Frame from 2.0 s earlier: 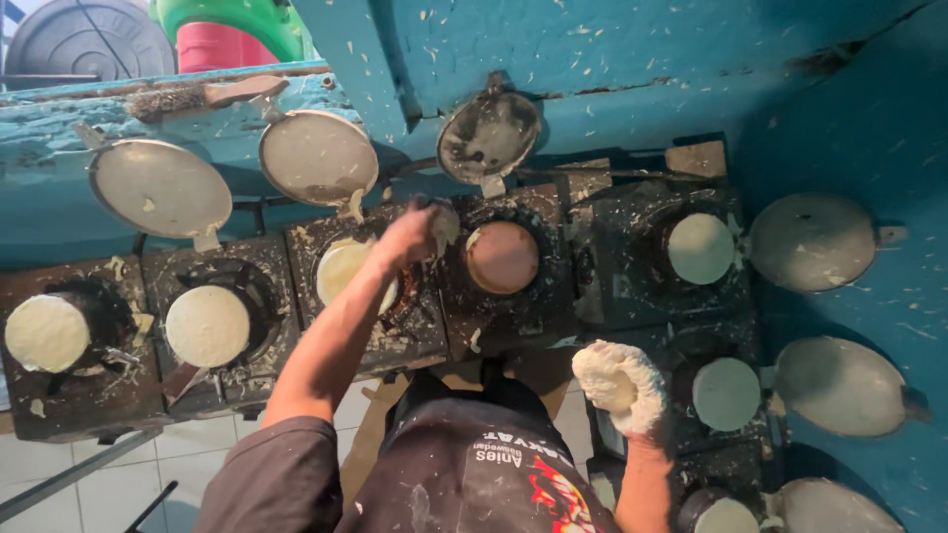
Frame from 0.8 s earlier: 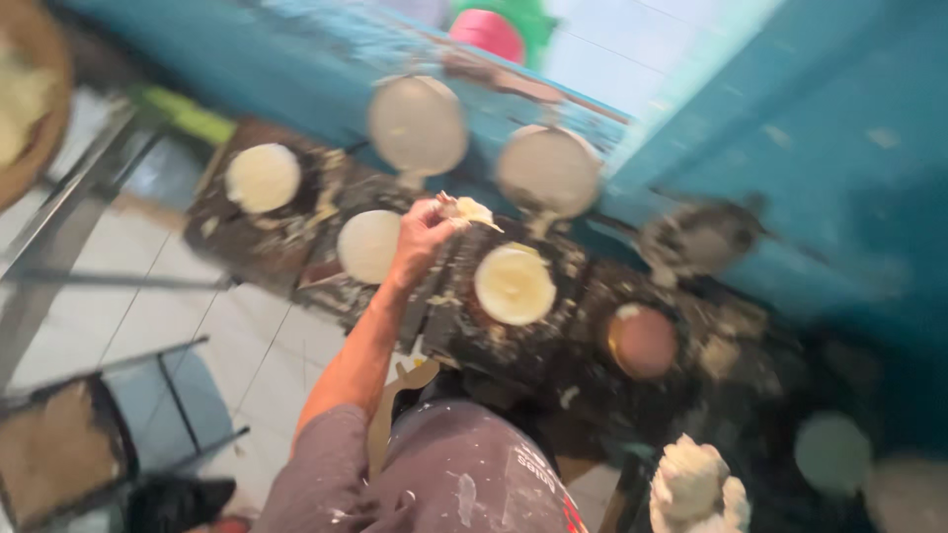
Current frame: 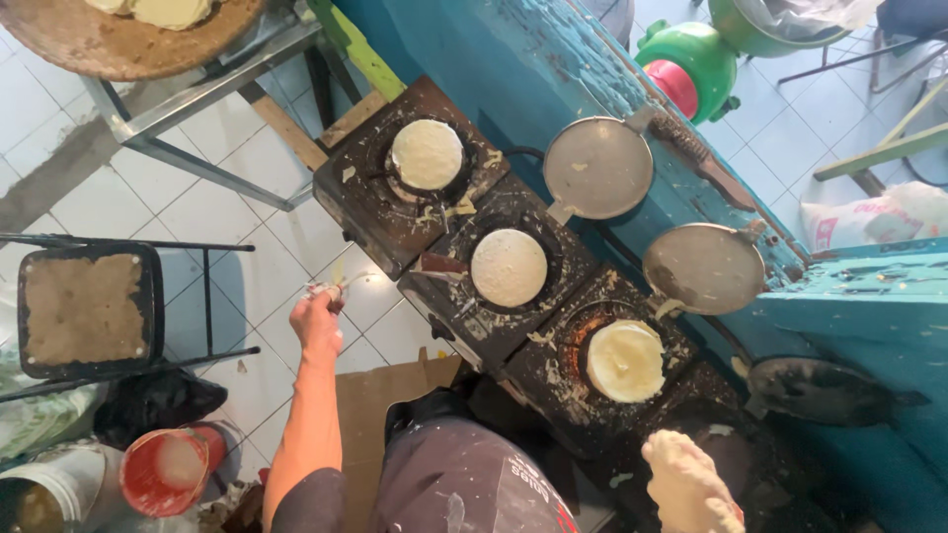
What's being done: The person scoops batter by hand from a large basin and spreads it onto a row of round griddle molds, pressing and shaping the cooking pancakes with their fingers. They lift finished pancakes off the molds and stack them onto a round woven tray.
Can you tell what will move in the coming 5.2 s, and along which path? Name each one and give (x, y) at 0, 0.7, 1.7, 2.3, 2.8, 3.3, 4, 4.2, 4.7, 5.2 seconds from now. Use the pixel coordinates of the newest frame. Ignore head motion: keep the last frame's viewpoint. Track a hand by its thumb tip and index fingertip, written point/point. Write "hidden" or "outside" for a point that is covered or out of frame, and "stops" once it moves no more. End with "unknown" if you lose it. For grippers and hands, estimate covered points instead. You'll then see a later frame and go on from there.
lump of sticky dough: (686, 477) (699, 490) outside outside outside (732, 460) (715, 475) (720, 465) (754, 498) outside
scrap of cooked batter: (335, 281) (377, 287) outside hidden hidden hidden hidden hidden hidden hidden
left hand: (333, 281)/(330, 278) (369, 289)/(365, 286) outside outside (397, 476)/(403, 460) (570, 396)/(605, 372) (589, 401)/(609, 381) (576, 399)/(599, 376) (567, 390)/(595, 369) (579, 376)/(598, 360)
right hand: (735, 470)/(704, 424) (752, 516)/(722, 456) outside outside outside (703, 447)/(722, 441) (703, 458)/(724, 453) (704, 457)/(728, 450) (754, 495)/(765, 481) outside

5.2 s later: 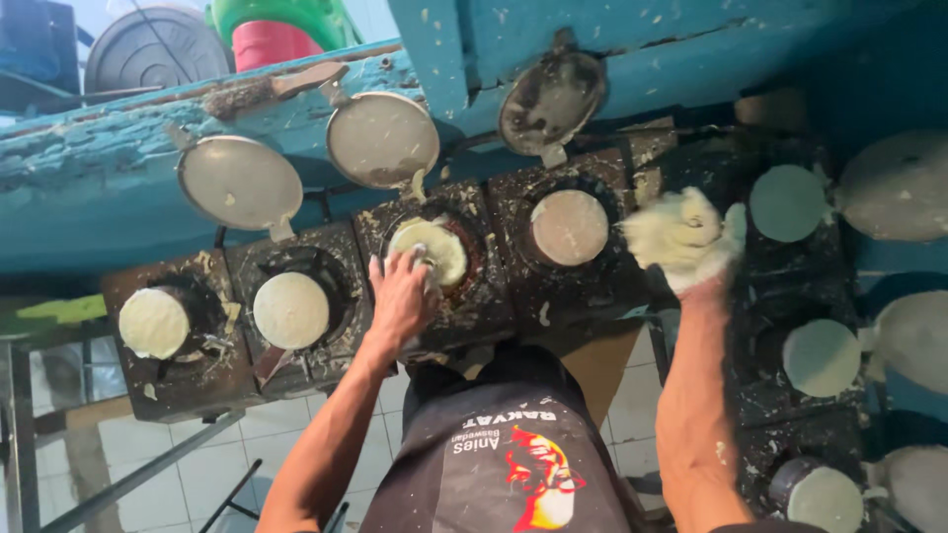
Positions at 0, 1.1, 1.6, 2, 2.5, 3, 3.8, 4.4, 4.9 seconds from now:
lump of sticky dough: (675, 234) (445, 251) (427, 250) (477, 236) (420, 271) (283, 314) (297, 298) (417, 237) (383, 280)
stack of thin pancakes: (427, 250) (289, 302) (287, 299) (288, 299) (225, 280) (119, 318) (142, 315) (143, 315) (132, 317)
left hand: (432, 295)/(427, 270) (333, 350)/(312, 319) (323, 335)/(307, 310) (335, 346)/(308, 313) (233, 300)/(223, 290) (172, 348)/(155, 326) (211, 348)/(182, 327) (194, 344)/(176, 329) (189, 338)/(176, 328)
right hand: (710, 215)/(670, 212) (427, 234)/(444, 201) (425, 249)/(411, 226) (453, 218)/(448, 214) (429, 239)/(411, 243) (273, 340)/(257, 301) (287, 306)/(291, 274) (402, 245)/(420, 228) (383, 252)/(383, 238)

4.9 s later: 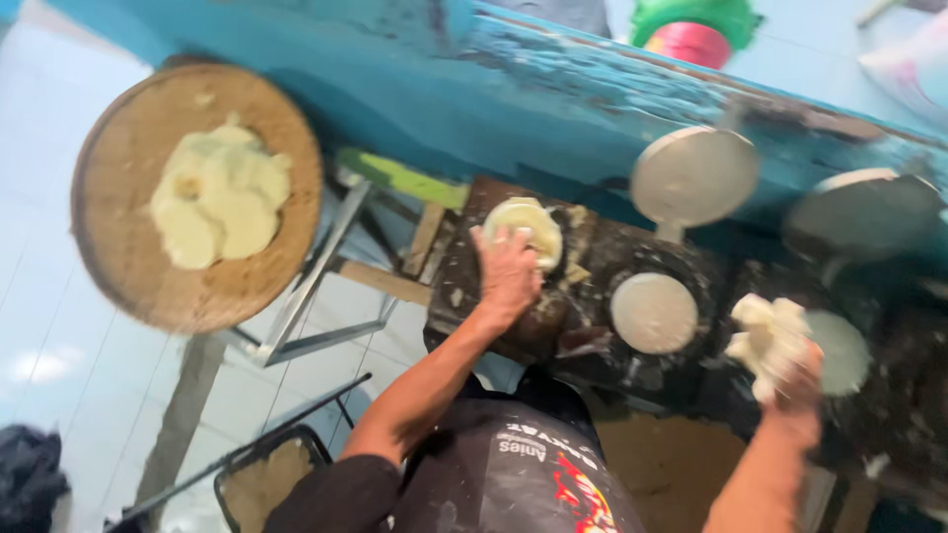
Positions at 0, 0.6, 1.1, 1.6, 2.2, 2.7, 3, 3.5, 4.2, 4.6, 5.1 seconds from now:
lump of sticky dough: (770, 341) (570, 328) (535, 292) (534, 311) (490, 338) (549, 249) (541, 256) (535, 245) (641, 235) (586, 265) (696, 517)
stack of thin pancakes: (523, 232) (213, 202) (134, 170) (164, 200) (170, 201) (175, 192) (175, 192) (175, 192) (175, 192) (175, 192) hidden
left hand: (533, 275)/(530, 259) (198, 214)/(216, 211) (90, 184)/(99, 174) (141, 214)/(129, 208) (207, 199)/(189, 184) (392, 225)/(422, 227) (443, 227)/(472, 227) (446, 235)/(472, 239) (450, 242)/(476, 237) (441, 255)/(465, 250) (506, 422)/(516, 419)
right hand: (817, 323)/(792, 302) (604, 296)/(562, 285) (560, 260)/(519, 254) (558, 283)/(521, 274) (520, 325)/(516, 309) (528, 253)/(530, 230) (524, 248)/(546, 220) (525, 232)/(540, 214) (639, 244)/(647, 221) (593, 267)/(592, 249) (738, 526)/(686, 480)

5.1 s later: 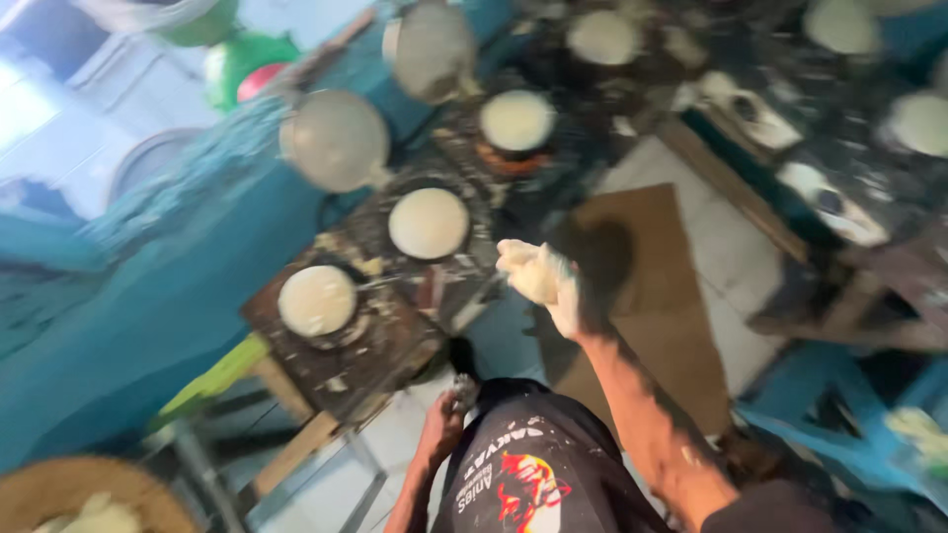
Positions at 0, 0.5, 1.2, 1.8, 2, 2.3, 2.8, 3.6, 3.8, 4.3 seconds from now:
lump of sticky dough: (539, 277) outside outside outside outside outside outside outside outside outside
thin round pancakes: hidden outside outside outside outside outside outside outside outside (914, 135)
left hand: (460, 399)/(464, 389) (580, 428)/(585, 418) outside outside outside outside outside outside outside (856, 167)/(871, 151)
right hand: (553, 249)/(511, 270) outside outside outside outside outside outside outside outside outside

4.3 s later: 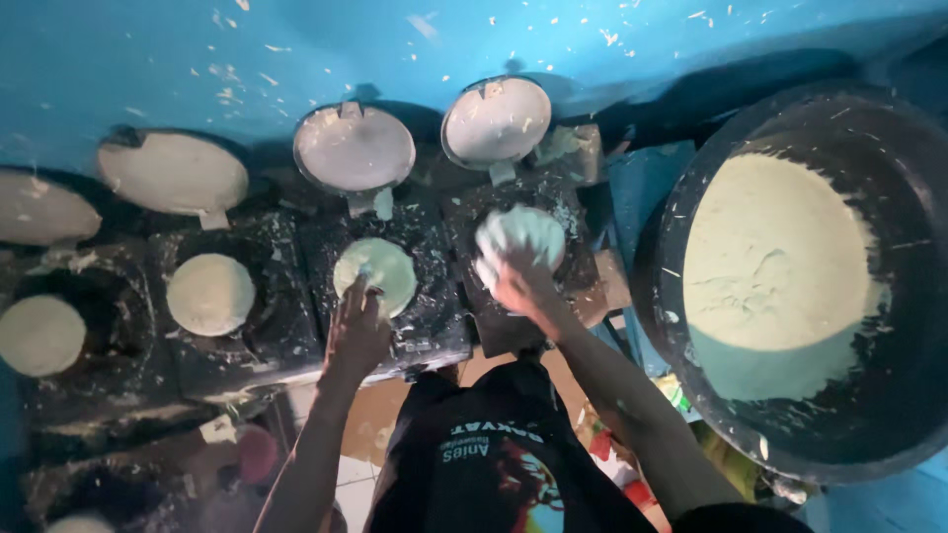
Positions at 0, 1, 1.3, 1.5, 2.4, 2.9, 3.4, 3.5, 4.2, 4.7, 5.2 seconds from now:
lump of sticky dough: (518, 241) (505, 234) (561, 220) (567, 228) (371, 263) (373, 265) (362, 276) (359, 274) (443, 246) (308, 263) (230, 286)
thin round pancakes: (373, 275) (374, 280) (374, 279) (374, 279) (196, 293) (211, 290) (215, 286) (217, 288) (206, 289) outside outside
left hand: (379, 322)/(374, 291) (359, 336)/(368, 296) (349, 326)/(370, 295) (355, 314)/(368, 292) (210, 306)/(212, 282) (259, 332)/(230, 297) (264, 320)/(236, 292) (268, 321)/(236, 294) (260, 317)/(223, 285) outside outside
right hand: (487, 265)/(487, 240) (490, 247)/(489, 226) (546, 220)/(551, 193) (556, 220)/(560, 193) (355, 270)/(356, 248) (352, 285)/(356, 255) (345, 292)/(345, 258) (367, 290)/(368, 254) (456, 212)/(438, 223) (293, 226)/(286, 245) (221, 324)/(236, 299)

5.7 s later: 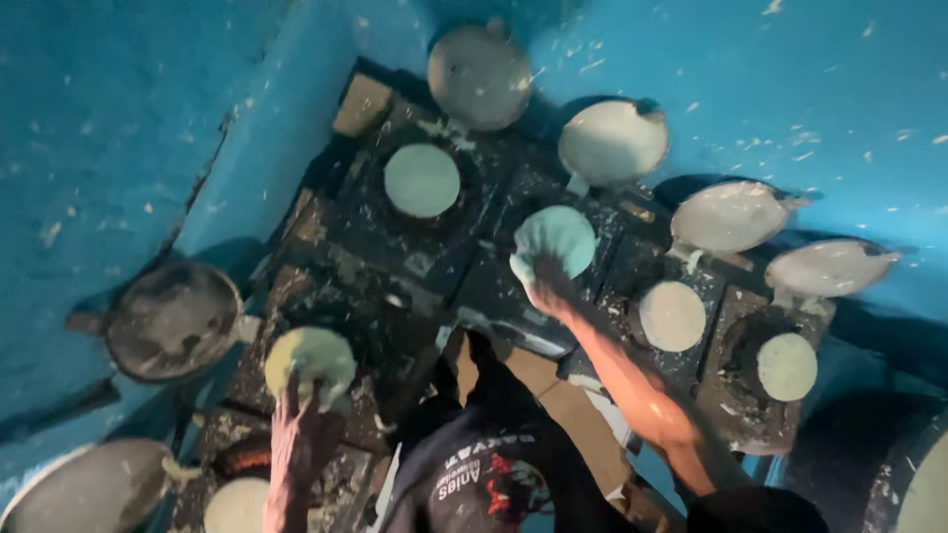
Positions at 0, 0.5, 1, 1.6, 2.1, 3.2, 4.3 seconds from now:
lump of sticky dough: (551, 244) (554, 238) (632, 253) (612, 277) (562, 244) (434, 158) (468, 139)
thin round pancake: (422, 179) (422, 179) (422, 179) (422, 179) (416, 176) (309, 361) (303, 362)
left hand: (338, 418)/(319, 380) (397, 339)/(386, 308) (509, 257)/(497, 243) (455, 196)/(421, 152) (456, 201)/(425, 167) (358, 401)/(327, 380) (366, 360)/(321, 360)
right hand: (524, 265)/(533, 248) (553, 254)/(559, 236) (644, 240)/(635, 229) (638, 296)/(615, 282) (586, 234)/(571, 219) (434, 193)/(436, 181) (451, 118)/(457, 96)

